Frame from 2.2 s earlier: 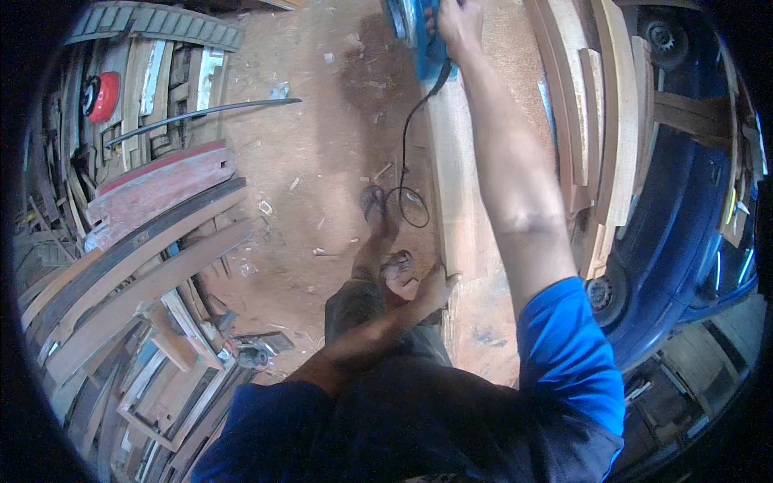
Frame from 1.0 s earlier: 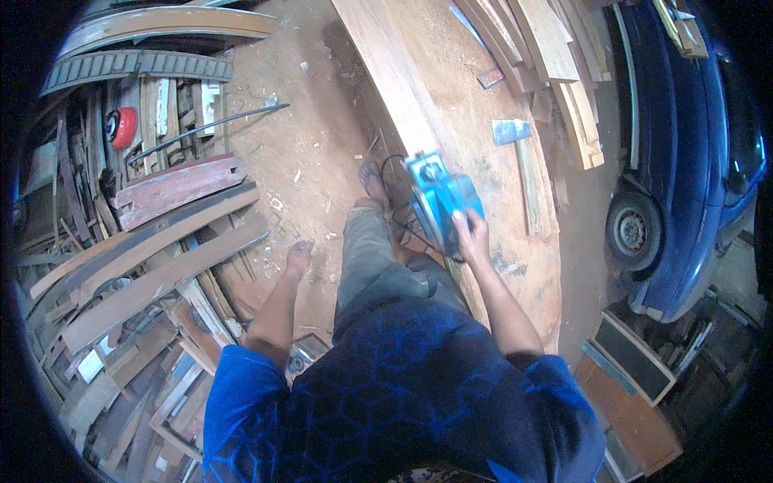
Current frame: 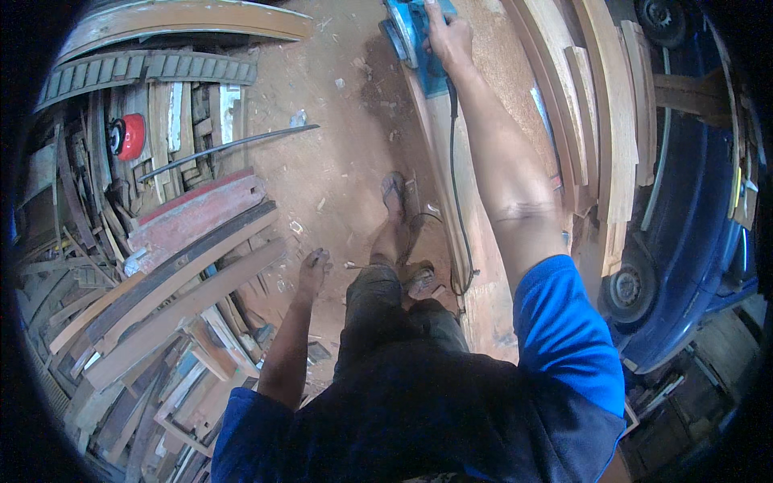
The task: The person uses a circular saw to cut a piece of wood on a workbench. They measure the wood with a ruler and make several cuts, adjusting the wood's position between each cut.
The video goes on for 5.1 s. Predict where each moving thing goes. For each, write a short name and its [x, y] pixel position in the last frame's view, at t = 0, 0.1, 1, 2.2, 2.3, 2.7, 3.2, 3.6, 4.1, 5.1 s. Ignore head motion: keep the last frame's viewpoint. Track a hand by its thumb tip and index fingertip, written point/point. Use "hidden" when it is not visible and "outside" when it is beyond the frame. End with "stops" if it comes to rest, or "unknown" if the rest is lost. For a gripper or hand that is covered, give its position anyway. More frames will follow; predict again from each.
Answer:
blue electric planer: [419, 39] [425, 43] [495, 306] [444, 52] [456, 74] [483, 201] [501, 286] [512, 340] [510, 329] [510, 329]
smooth wooden plank: [444, 151] [444, 151] [442, 150] [434, 130] [434, 130] [434, 130] [430, 134] [436, 156] [385, 194] [302, 167]
metal try square with red handle: [542, 118] [542, 118] [542, 118] [542, 118] [542, 118] [542, 118] [542, 118] [542, 118] [542, 118] [539, 148]
left hand: [326, 253]/[324, 250] [331, 257]/[328, 255] [442, 210]/[435, 205] [446, 261]/[442, 254] [434, 253]/[430, 245] [411, 235]/[403, 229] [437, 241]/[430, 241] [457, 250]/[448, 251] [343, 315]/[346, 297] [166, 290]/[180, 239]
right hand: [429, 4]/[430, 22] [434, 7]/[430, 31] [501, 317]/[495, 313] [459, 23]/[453, 50] [472, 49]/[464, 73] [501, 194]/[490, 207] [506, 293]/[496, 291] [519, 343]/[513, 340] [535, 222]/[542, 222] [544, 185]/[546, 187]

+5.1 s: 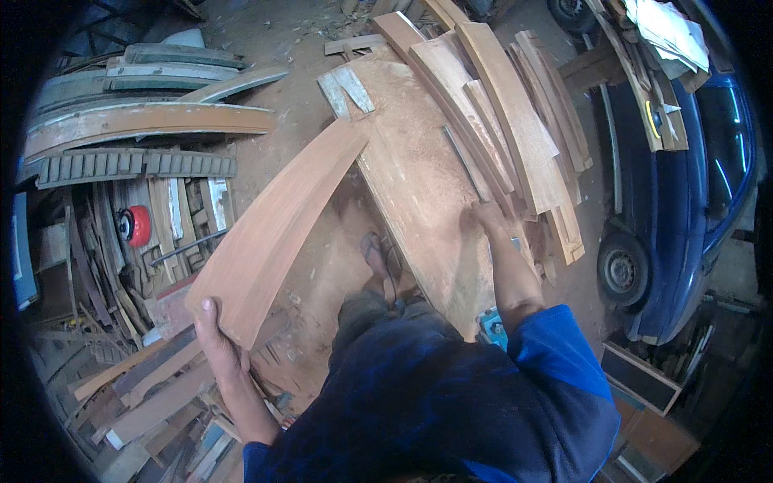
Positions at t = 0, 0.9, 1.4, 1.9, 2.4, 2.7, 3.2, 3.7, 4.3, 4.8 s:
smooth wooden plank: [278, 229] [314, 232] [350, 232] [337, 238] [320, 248] [285, 231] [278, 230] [281, 232] [280, 235] [284, 256]
metal try square with red handle: [467, 175] [443, 222] [456, 187] [326, 164] [308, 177] [354, 140] [305, 156] [313, 148] [313, 149] [396, 155]
left hand: [202, 301]/[206, 279] [315, 315]/[275, 276] [381, 321]/[332, 280] [362, 319]/[316, 280] [343, 321]/[292, 274] [224, 298]/[222, 273] [211, 291]/[220, 262] [215, 281]/[223, 256] [217, 287]/[224, 260] [234, 353]/[200, 288]
right hand: [479, 203]/[482, 205] [458, 256]/[458, 246] [457, 234]/[452, 233] [376, 232]/[372, 227] [360, 233]/[357, 226] [380, 212]/[376, 212] [343, 203]/[341, 198] [347, 198]/[345, 195] [349, 198]/[348, 198] [362, 239]/[367, 182]

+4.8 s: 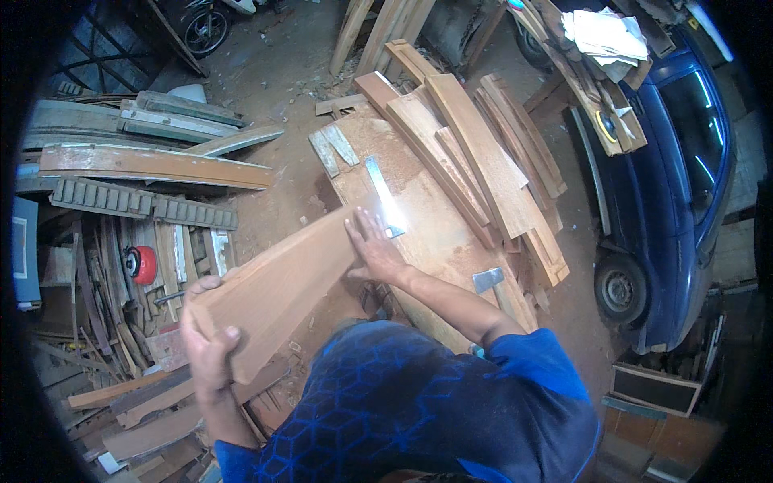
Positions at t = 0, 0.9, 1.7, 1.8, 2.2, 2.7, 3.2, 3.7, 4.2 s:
smooth wooden plank: [284, 284] [481, 118] [478, 130] [470, 122] [489, 150] stops
left hand: [234, 327]/[212, 282] [296, 351]/[295, 355] [287, 338]/[295, 343] [285, 343]/[293, 347] [312, 383]/[316, 384] [339, 449]/[342, 448] [328, 463]/[330, 458] outside [254, 482]/[257, 481]
right hand: [354, 272]/[355, 219] [484, 152]/[502, 131] [488, 162]/[510, 143] [487, 174]/[505, 156] [516, 218]/[523, 197] [424, 342]/[426, 328] [432, 362]/[431, 356] [405, 433]/[407, 428] [367, 440]/[368, 432]

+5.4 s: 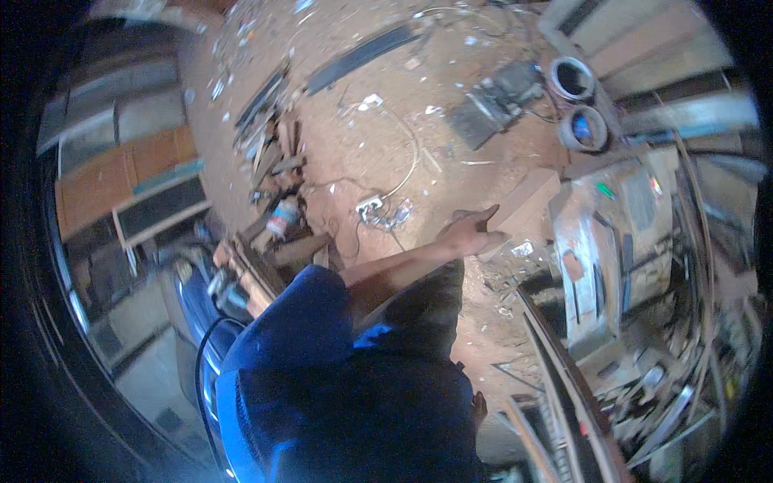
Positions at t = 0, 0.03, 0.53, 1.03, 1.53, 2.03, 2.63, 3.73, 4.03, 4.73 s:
short pale wood block: [519, 208] [513, 203] [316, 163] [295, 150] hidden hidden hidden hidden hidden hidden
left hand: [501, 237]/[491, 209] [497, 233]/[484, 207] [336, 176]/[328, 175] [443, 191]/[441, 182] [484, 282]/[483, 272] [490, 245]/[492, 232] [446, 352]/[454, 344] [403, 420]/[404, 415] [405, 426]/[405, 422] [401, 416]/[405, 418]
right hand: [479, 392]/[481, 387] [483, 391]/[485, 387] [537, 367]/[537, 362] [507, 376]/[506, 373] [424, 348]/[433, 315] outside/[529, 472] outside outside outside outside

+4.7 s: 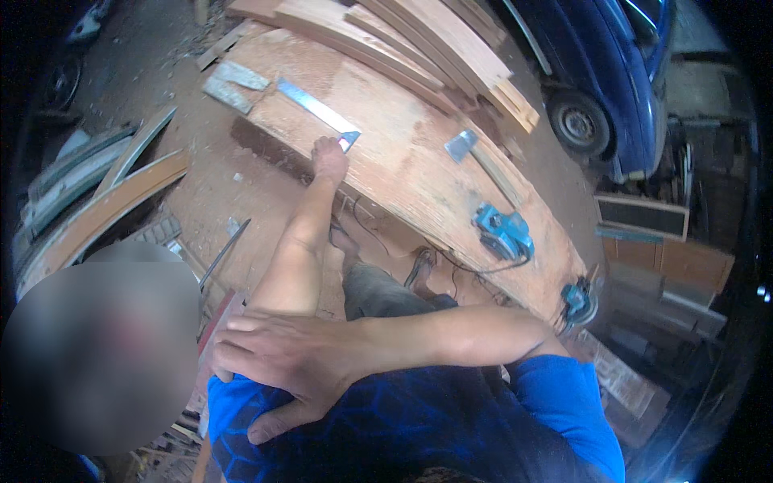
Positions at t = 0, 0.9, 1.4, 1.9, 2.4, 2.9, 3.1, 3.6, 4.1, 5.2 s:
blue electric planer: [502, 233] [502, 233] [502, 233] [497, 235] [552, 266] [545, 272] stops
metal try square with red handle: [324, 115] [469, 211] [450, 239] [409, 369] [396, 344] [407, 310] [389, 313] [407, 265] [516, 216] [516, 216]
teal circular saw with wooden guide fence: [579, 302] [579, 302] [579, 302] [579, 302] [579, 302] [574, 306] [573, 305] [597, 310] [607, 298] [449, 224]
left hand: [345, 157]/[333, 145] [485, 248]/[465, 232] [468, 268]/[447, 257] [417, 368]/[398, 375] [417, 350]/[390, 347] [429, 324]/[405, 325] [410, 327]/[388, 327] [427, 295]/[404, 287] [585, 242]/[575, 238] [419, 181]/[431, 186]
right hand: [269, 440]/[238, 380] [585, 453]/[567, 451] [584, 407]/[574, 405] [510, 251]/[504, 233] [573, 269]/[566, 268] [578, 305]/[585, 311] [571, 305]/[578, 307] [601, 313]/[608, 311] [617, 321]/[617, 308] [505, 217]/[489, 213]

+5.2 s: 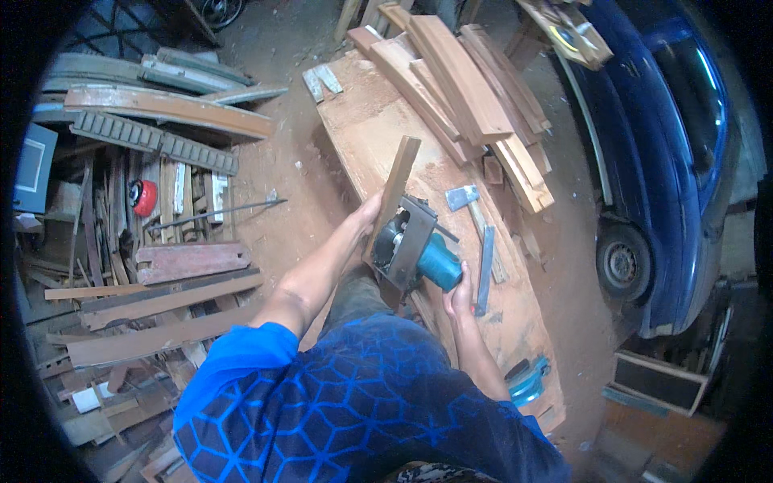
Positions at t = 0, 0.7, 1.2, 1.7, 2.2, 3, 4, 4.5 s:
teal circular saw with wooden guide fence: [411, 245] [382, 193] [388, 197] [390, 198] [392, 174] [446, 264] [443, 266] [444, 285]
left hand: [394, 187]/[405, 199] [402, 186]/[411, 192] [389, 185]/[397, 191] [399, 182]/[407, 183] [409, 183]/[419, 191] [446, 213]/[445, 219] [437, 207]/[442, 208] [430, 224]/[435, 228]
right hand: [467, 261]/[455, 254] [426, 219]/[431, 213] [421, 212]/[425, 208] [438, 210]/[430, 213] [432, 228]/[437, 223] [473, 256]/[463, 246] [475, 268]/[467, 262] [467, 284]/[466, 283]

